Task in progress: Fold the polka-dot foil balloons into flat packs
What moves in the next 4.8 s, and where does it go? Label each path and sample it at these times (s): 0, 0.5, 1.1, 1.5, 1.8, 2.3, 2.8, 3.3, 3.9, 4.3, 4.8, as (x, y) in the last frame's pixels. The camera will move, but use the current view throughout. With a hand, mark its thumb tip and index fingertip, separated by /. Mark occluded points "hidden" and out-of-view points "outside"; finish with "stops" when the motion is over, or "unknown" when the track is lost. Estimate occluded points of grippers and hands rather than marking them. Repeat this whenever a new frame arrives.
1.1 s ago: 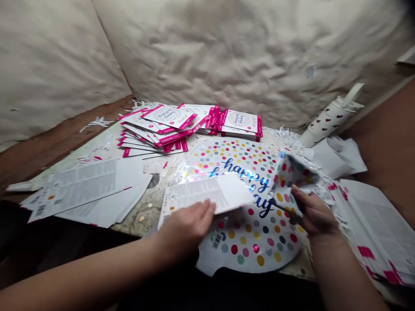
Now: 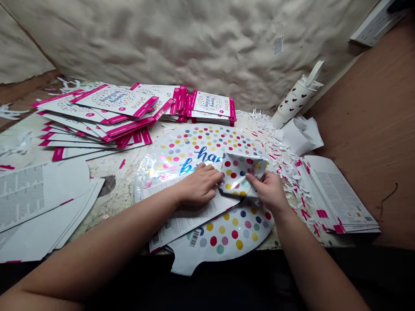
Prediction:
polka-dot foil balloon: (241, 175) (237, 187) (242, 193) (238, 193) (237, 185) (223, 171) (235, 144) (229, 149) (234, 145) (232, 169) hidden
white and pink packaging envelope: (188, 214) (187, 217) (187, 218) (188, 218) (188, 218) (195, 209) (230, 172) (226, 169) (228, 192) (215, 220) (205, 222)
left hand: (213, 190)/(220, 186) (216, 196)/(221, 197) (221, 202)/(222, 201) (221, 203)/(223, 202) (218, 196)/(221, 198) (216, 180)/(219, 181) (219, 175)/(203, 132) (219, 133)/(201, 127) (225, 144)/(220, 145) (226, 152)/(219, 172) (224, 150)/(217, 156)
right hand: (247, 174)/(248, 173) (240, 184)/(241, 180) (241, 187)/(242, 183) (235, 172)/(240, 177) (234, 176)/(242, 177) (232, 176)/(234, 165) (245, 177)/(251, 156) (246, 174)/(248, 155) (257, 167)/(257, 146) (240, 167)/(236, 167) (234, 171)/(223, 173)

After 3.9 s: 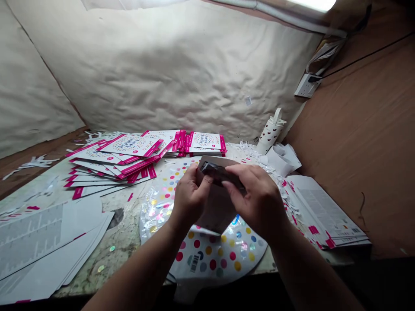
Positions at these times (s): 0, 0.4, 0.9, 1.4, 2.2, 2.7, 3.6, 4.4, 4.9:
polka-dot foil balloon: (217, 174) (220, 191) hidden hidden hidden hidden hidden hidden hidden
white and pink packaging envelope: (215, 206) (209, 232) (203, 238) (209, 218) (222, 243) (224, 249) (210, 213) (207, 212) (210, 206)
left hand: (212, 173)/(210, 174) (214, 178)/(211, 194) (215, 178)/(210, 183) (201, 168)/(202, 176) (213, 220)/(209, 230) (215, 225)/(211, 239) (192, 221)/(187, 199) (208, 262)/(212, 255) (194, 229)/(201, 226)
right hand: (231, 186)/(229, 173) (225, 188)/(223, 189) (224, 193)/(216, 196) (228, 185)/(227, 166) (221, 212)/(216, 213) (221, 218)/(217, 222) (233, 219)/(221, 207) (225, 253)/(220, 252) (227, 244)/(212, 229)

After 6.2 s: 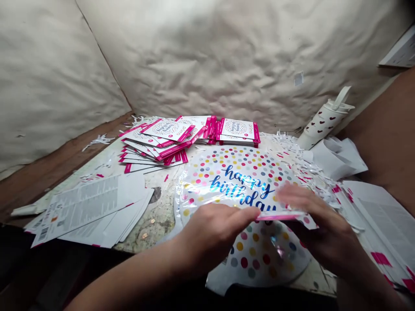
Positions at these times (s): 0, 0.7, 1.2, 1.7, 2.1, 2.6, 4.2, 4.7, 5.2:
white and pink packaging envelope: (276, 216) (172, 130) stops
polka-dot foil balloon: (243, 194) (243, 194) (249, 205) (256, 200) (249, 202) (246, 195) (244, 179) (237, 174) (210, 174)
left hand: (235, 217)/(247, 205) (189, 159)/(195, 154) (236, 256)/(232, 260) (197, 218)/(208, 206) (202, 239)/(219, 227) (188, 226)/(210, 213) (213, 200)/(213, 184) (257, 216)/(242, 186) (227, 227)/(229, 221)
right hand: (290, 217)/(290, 201) (272, 283)/(254, 247) (270, 275)/(266, 265) (282, 237)/(275, 234) (298, 265)/(274, 235) (307, 250)/(292, 214) (300, 204)/(313, 192) (298, 174)/(309, 167) (207, 197)/(195, 181)

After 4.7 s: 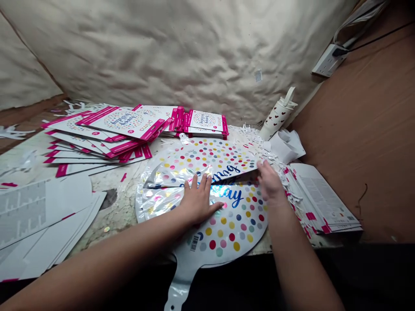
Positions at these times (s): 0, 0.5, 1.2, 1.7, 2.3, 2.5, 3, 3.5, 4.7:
polka-dot foil balloon: (204, 166) (182, 167) (183, 162) (248, 121) (202, 206) (207, 207) (207, 207) (203, 186) (215, 228)
left hand: (225, 204)/(211, 178) (196, 219)/(199, 213) (156, 177)/(154, 182) (170, 202)/(163, 173) (214, 201)/(226, 193) (224, 199)/(230, 183) (216, 192)/(220, 177) (179, 175)/(182, 161) (198, 233)/(215, 218)
right hand: (258, 161)/(266, 155) (174, 193)/(159, 178) (167, 181)/(165, 180) (272, 135)/(265, 126) (228, 222)/(215, 217) (234, 229)/(222, 229) (236, 219)/(231, 224) (227, 181)/(233, 188) (232, 229)/(218, 227)

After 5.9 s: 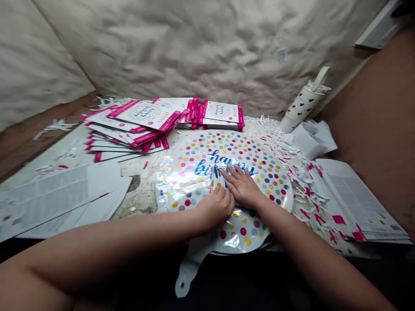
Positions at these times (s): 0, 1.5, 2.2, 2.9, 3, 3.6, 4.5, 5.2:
polka-dot foil balloon: (227, 188) (250, 181) (251, 190) (237, 189) (238, 186) (245, 164) hidden hidden
white and pink packaging envelope: (55, 194) (195, 203) (201, 219) (208, 215) (210, 204) (247, 172) (242, 214) (243, 209)
left hand: (230, 203)/(233, 195) (209, 230)/(212, 215) (227, 198)/(229, 197) (229, 189)/(228, 191) (225, 182)/(227, 182) (233, 183)/(225, 145) (228, 199)/(223, 210) (226, 199)/(224, 212)
right hand: (228, 184)/(222, 171) (253, 178)/(256, 177) (254, 189)/(252, 186) (235, 182)/(237, 183) (239, 174)/(238, 171) (250, 188)/(255, 165) (236, 192)/(230, 195) (265, 179)/(260, 181)

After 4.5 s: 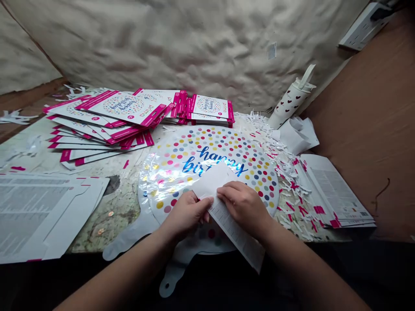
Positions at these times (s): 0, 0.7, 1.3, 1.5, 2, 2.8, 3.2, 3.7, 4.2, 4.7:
white and pink packaging envelope: (230, 214) (232, 209) (233, 213) (236, 207) (241, 208) (206, 186) (207, 178) (203, 179) (208, 180) (209, 179)
left hand: (216, 200)/(211, 212) (215, 200)/(213, 213) (223, 204)/(221, 220) (217, 201)/(218, 209) (220, 202)/(221, 211) (192, 228)/(207, 223) (199, 202)/(195, 200) (201, 201)/(203, 209) (195, 196)/(200, 199) (200, 196)/(202, 212)
right hand: (225, 192)/(219, 196) (253, 177)/(248, 179) (230, 201)/(226, 208) (285, 175)/(282, 172) (268, 173)/(261, 172) (228, 227)/(217, 219) (222, 203)/(222, 198) (218, 204)/(207, 195) (216, 211)/(206, 203) (211, 202)/(205, 207)

